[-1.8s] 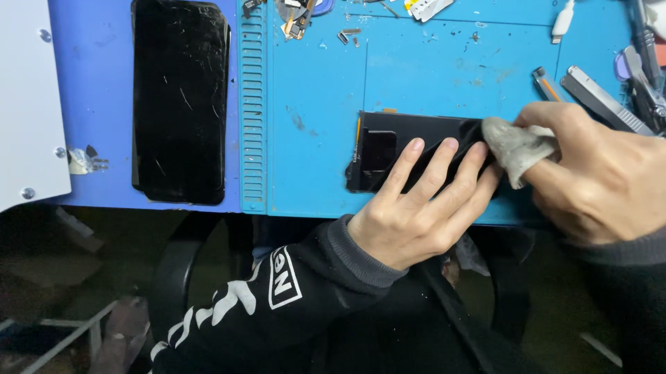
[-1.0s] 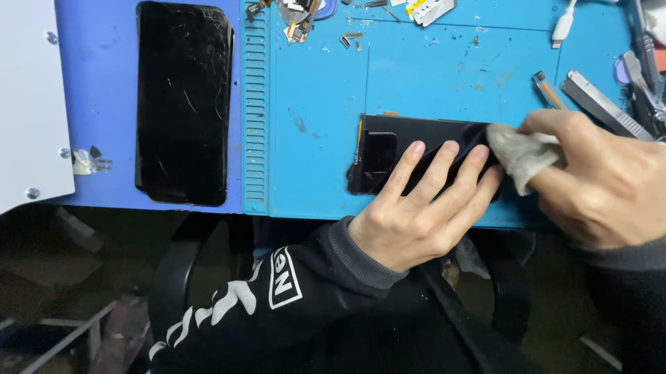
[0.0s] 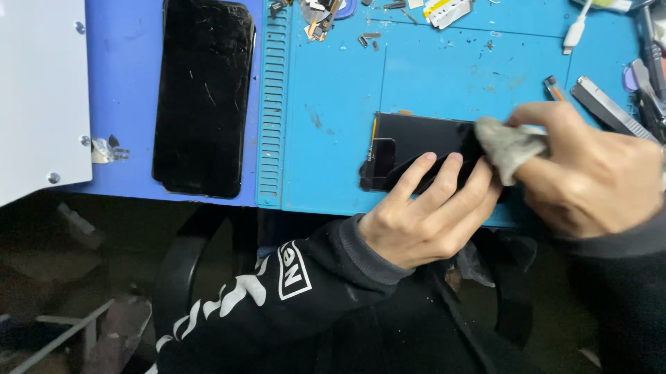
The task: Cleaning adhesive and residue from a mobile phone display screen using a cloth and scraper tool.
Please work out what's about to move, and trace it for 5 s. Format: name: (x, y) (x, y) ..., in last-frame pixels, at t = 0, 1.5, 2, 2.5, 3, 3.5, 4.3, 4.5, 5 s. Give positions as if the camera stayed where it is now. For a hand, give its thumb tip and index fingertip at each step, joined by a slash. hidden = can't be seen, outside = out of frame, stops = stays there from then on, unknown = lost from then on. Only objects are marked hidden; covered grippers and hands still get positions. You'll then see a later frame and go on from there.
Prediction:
grey cleaning cloth: (507, 146) (500, 154) (486, 146) (479, 140) (482, 142) (499, 148) (497, 146) (491, 148) (490, 148)
left hand: (472, 199)/(488, 174) (473, 203)/(479, 181) stops
right hand: (539, 168)/(499, 130) (501, 164)/(481, 141) (497, 156)/(484, 134) (501, 156)/(483, 133) (505, 160)/(484, 133) (506, 159)/(479, 128) (502, 156)/(487, 130) (495, 153)/(475, 134) (500, 158)/(480, 135)

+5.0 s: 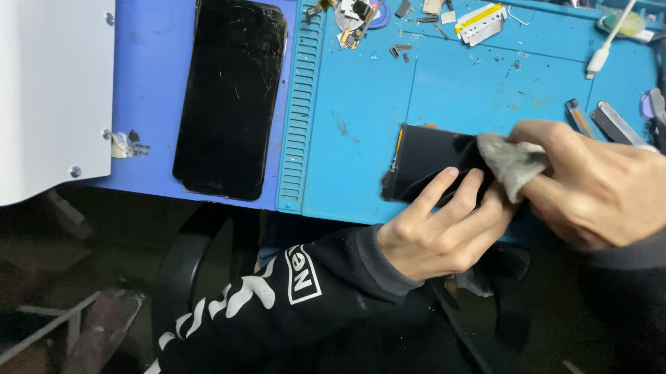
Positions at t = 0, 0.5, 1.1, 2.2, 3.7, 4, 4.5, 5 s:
grey cleaning cloth: (511, 163) (484, 152) (496, 158) (496, 157) (478, 150) stops
left hand: (492, 221)/(499, 193) (490, 224)/(492, 206) (491, 225)/(493, 205) (491, 225)/(498, 201) (491, 225)/(497, 203) stops
right hand: (521, 174)/(502, 149) (507, 165)/(491, 148) (509, 170)/(496, 153) (507, 167)/(496, 149) (508, 170)/(488, 143) (504, 164)/(479, 141) (509, 167)/(483, 141) (503, 166)/(482, 144)

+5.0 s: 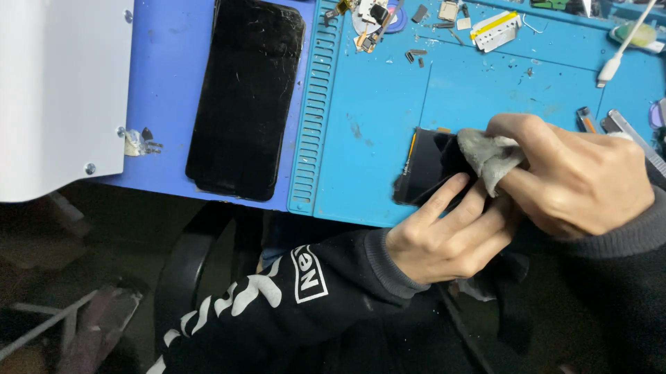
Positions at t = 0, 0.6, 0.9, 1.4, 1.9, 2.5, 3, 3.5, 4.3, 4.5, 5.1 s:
grey cleaning cloth: (489, 158) (496, 163) (507, 166) (470, 154) (460, 154) (477, 163) (466, 161) (470, 161) (553, 190) (532, 179) (560, 187)
left hand: (499, 232)/(504, 211) (501, 235)/(505, 213) (500, 232)/(509, 210) (498, 235)/(502, 217) (497, 236)/(496, 220) (495, 238)/(494, 221) (494, 240)/(497, 221) (497, 240)/(504, 219) (506, 237)/(530, 215) (507, 236)/(532, 212) (512, 236)/(544, 211)
right hand: (517, 175)/(496, 152) (518, 180)/(498, 155) (520, 180)/(504, 159) (500, 171)/(494, 159) (494, 171)/(486, 157) (490, 172)/(486, 155) (484, 174)/(476, 157) (502, 179)/(479, 155) (565, 205)/(528, 170) (565, 203)/(528, 168) (569, 205)/(548, 169)

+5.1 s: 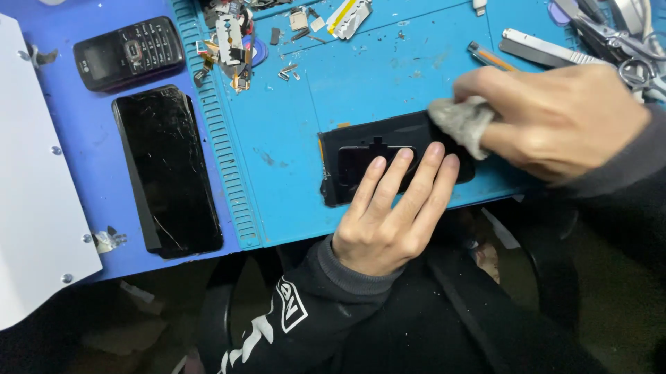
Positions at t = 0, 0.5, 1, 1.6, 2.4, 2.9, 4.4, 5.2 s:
grey cleaning cloth: (462, 123) (492, 152) (475, 139) (482, 127) (477, 128) (485, 149) (495, 185) (471, 151)
right hand: (480, 135)/(441, 111) (502, 155)/(473, 138) (492, 153)/(484, 139) (498, 159)/(488, 148) (487, 154)/(499, 156) (490, 164)/(503, 167) (491, 188)/(509, 192) (483, 179)/(487, 174)

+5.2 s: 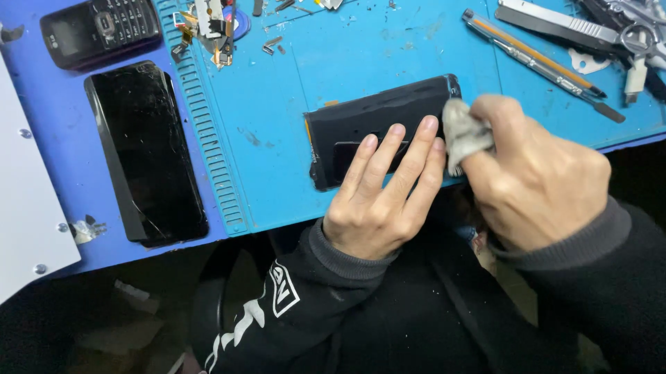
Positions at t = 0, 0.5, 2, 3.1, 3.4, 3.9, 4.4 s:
grey cleaning cloth: (465, 134) (471, 133) (477, 144) (474, 143) (483, 153) (492, 160) (498, 159)
left hand: (427, 165)/(434, 138) (429, 165)/(437, 140) (426, 173)/(441, 141) (426, 172)/(442, 142) (427, 173)/(443, 142) stops
right hand: (479, 162)/(483, 158) (485, 163)/(484, 156) (496, 163)/(483, 154) (489, 162)/(491, 161) (492, 158)/(485, 152) (494, 167)/(486, 162) (501, 166)/(492, 154)

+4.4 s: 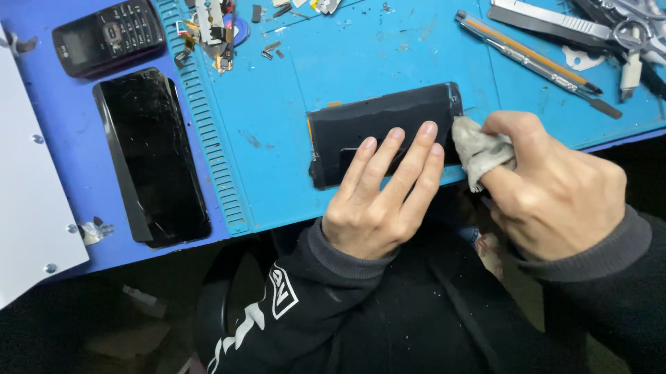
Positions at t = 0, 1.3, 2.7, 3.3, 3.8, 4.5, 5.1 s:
grey cleaning cloth: (480, 150) (480, 140) (476, 172) (476, 159) (486, 157) (569, 169) (552, 155)
black phone display panel: (386, 135) (386, 135) (386, 135) (386, 135) (386, 135) (411, 137) (370, 139)
left hand: (420, 167)/(429, 139) (420, 184)/(431, 142) (425, 180)/(434, 142) (426, 182)/(435, 142) (425, 174)/(434, 134) (422, 161)/(386, 85) (353, 152)/(331, 133)
right hand: (483, 157)/(474, 145) (494, 178)/(479, 162) (496, 187)/(484, 162) (496, 181)/(488, 168) (501, 185)/(495, 163) (534, 189)/(560, 182) (518, 170)/(540, 167)

